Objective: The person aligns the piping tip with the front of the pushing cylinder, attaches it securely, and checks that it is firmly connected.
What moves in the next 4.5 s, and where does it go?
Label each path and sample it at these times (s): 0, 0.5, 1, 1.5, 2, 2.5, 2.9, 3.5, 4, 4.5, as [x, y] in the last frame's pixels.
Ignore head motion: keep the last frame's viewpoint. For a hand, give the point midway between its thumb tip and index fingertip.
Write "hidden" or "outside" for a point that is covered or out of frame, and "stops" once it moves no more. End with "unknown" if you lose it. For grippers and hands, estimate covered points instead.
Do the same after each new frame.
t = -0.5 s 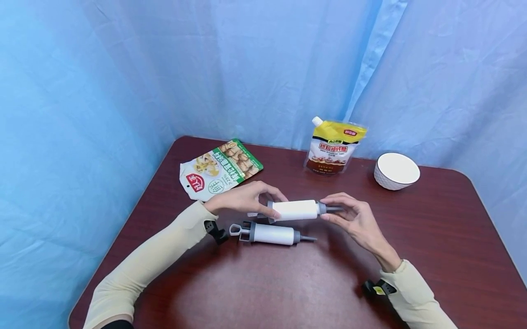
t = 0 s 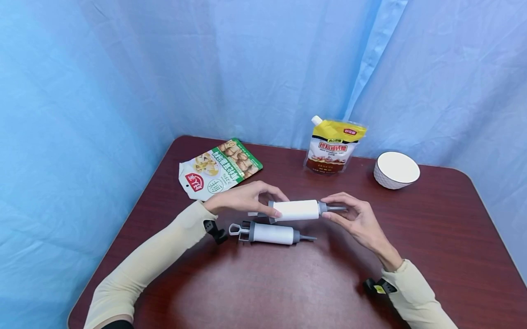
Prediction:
white and gray piping syringe: [296, 210] [297, 211] [294, 210] [295, 210] [296, 212] [296, 211] [296, 208] [294, 204] [290, 201] [286, 197]
left hand: [289, 210] [290, 211] [287, 210] [288, 210] [289, 213] [290, 211] [289, 208] [288, 203] [285, 200] [281, 196]
right hand: [327, 208] [326, 202] [324, 206] [323, 205] [325, 205] [325, 207] [323, 205] [320, 201] [315, 202] [309, 199]

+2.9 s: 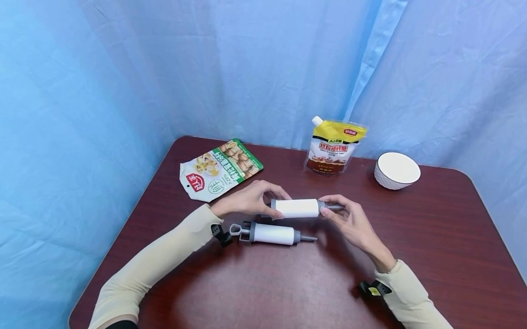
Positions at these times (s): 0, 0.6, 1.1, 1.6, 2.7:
white and gray piping syringe: [296, 208] [294, 204] [291, 201] [286, 198] [287, 187]
left hand: [290, 208] [288, 203] [285, 200] [282, 196] [283, 185]
right hand: [324, 205] [321, 201] [316, 203] [309, 199] [310, 189]

